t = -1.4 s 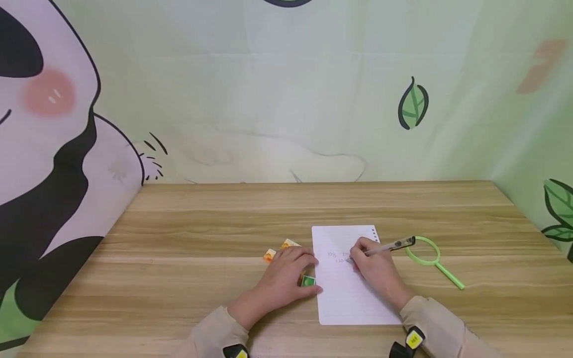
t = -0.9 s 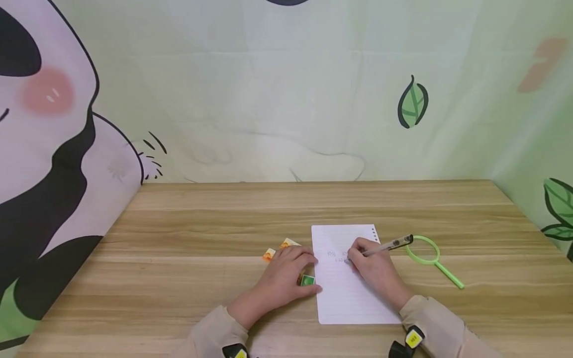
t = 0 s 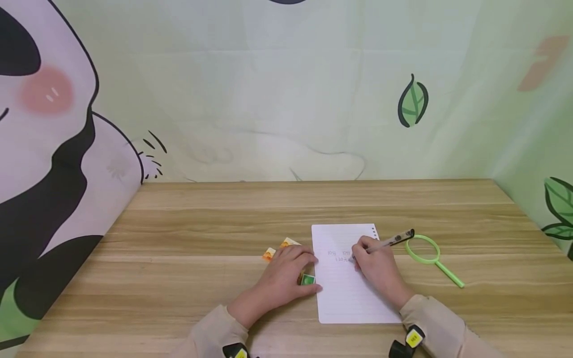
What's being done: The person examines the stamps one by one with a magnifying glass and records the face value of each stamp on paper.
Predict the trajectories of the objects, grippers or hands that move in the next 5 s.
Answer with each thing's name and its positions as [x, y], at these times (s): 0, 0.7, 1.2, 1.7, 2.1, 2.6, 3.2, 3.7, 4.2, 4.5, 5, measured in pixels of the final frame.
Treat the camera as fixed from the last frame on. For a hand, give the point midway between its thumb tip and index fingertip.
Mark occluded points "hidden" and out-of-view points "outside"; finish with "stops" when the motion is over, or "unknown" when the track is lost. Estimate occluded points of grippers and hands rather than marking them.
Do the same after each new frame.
black and clear pen: [389, 243] [383, 245] [381, 251] [389, 247] [396, 251] [384, 261] [399, 267] [403, 267] [410, 278] [409, 281] [409, 283]
left hand: [313, 267] [313, 267] [312, 267] [312, 266] [306, 255] [294, 245] [291, 242] stops
right hand: [346, 246] [345, 236] [345, 236] [351, 240] [356, 238] [369, 236] [385, 228] [386, 229] [383, 240] [381, 242] [379, 246]

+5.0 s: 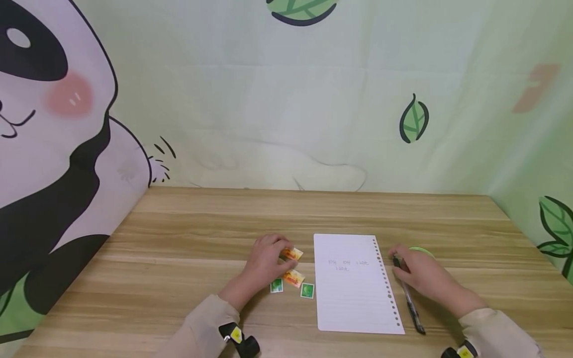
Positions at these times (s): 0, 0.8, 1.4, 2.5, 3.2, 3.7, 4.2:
green magnifying glass: [426, 256] [426, 256] [426, 256] [433, 269] [402, 237] [357, 234] [325, 248]
right hand: [379, 255] [396, 245] [417, 261] [426, 267] [397, 240] [357, 237] [331, 248]

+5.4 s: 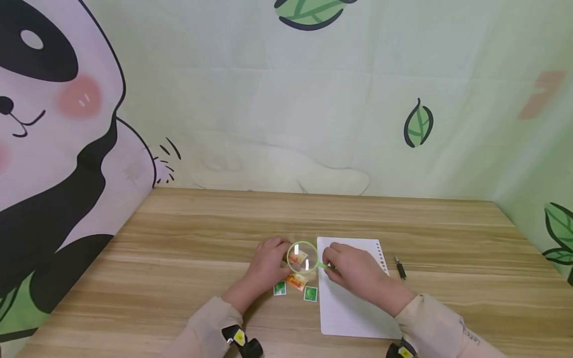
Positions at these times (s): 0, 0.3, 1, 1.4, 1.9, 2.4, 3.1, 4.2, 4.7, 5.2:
black and clear pen: [406, 282] [406, 282] [406, 282] [406, 282] [406, 282] [406, 282] [406, 282] [406, 282] [406, 282] [422, 299]
green magnifying glass: [315, 263] [317, 260] [349, 242] [373, 238] [407, 251] [428, 264] [436, 275] stops
left hand: [291, 252] [291, 252] [304, 257] [318, 274] [321, 282] stops
right hand: [321, 261] [323, 258] [350, 244] [371, 243] [400, 256] [417, 268] [425, 278] [405, 269] [391, 271] [386, 274]

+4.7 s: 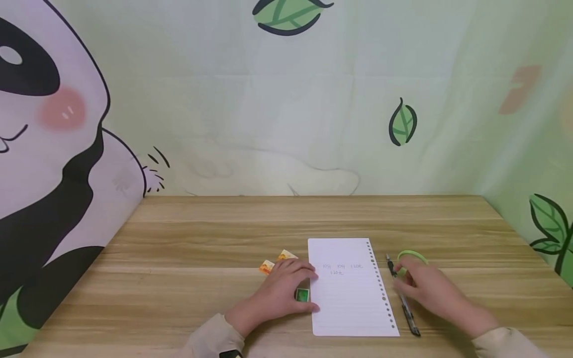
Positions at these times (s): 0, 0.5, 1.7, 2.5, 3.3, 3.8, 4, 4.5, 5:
black and clear pen: [402, 296] [402, 296] [381, 259] [380, 251] [381, 257] [377, 264] [381, 267] [382, 267] [387, 264]
right hand: [381, 270] [377, 272] [370, 249] [350, 241] [344, 245] [340, 252] [340, 255] stops

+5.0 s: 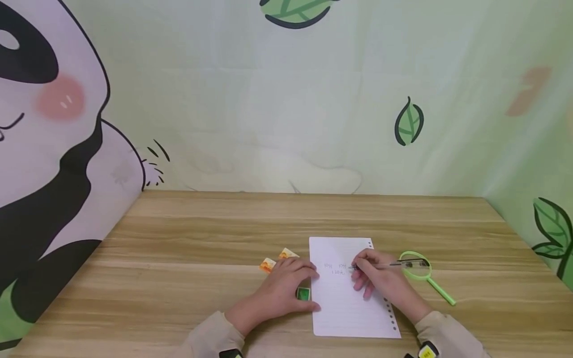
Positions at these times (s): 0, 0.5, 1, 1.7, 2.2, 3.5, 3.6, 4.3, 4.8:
right hand: [344, 258] [345, 261] [348, 260] [351, 261] [352, 261] [355, 260] stops

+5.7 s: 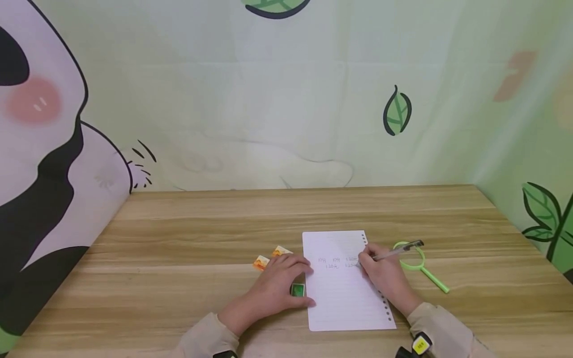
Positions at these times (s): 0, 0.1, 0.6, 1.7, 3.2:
right hand: [353, 254] [352, 254] [351, 255] [355, 250] [348, 241]

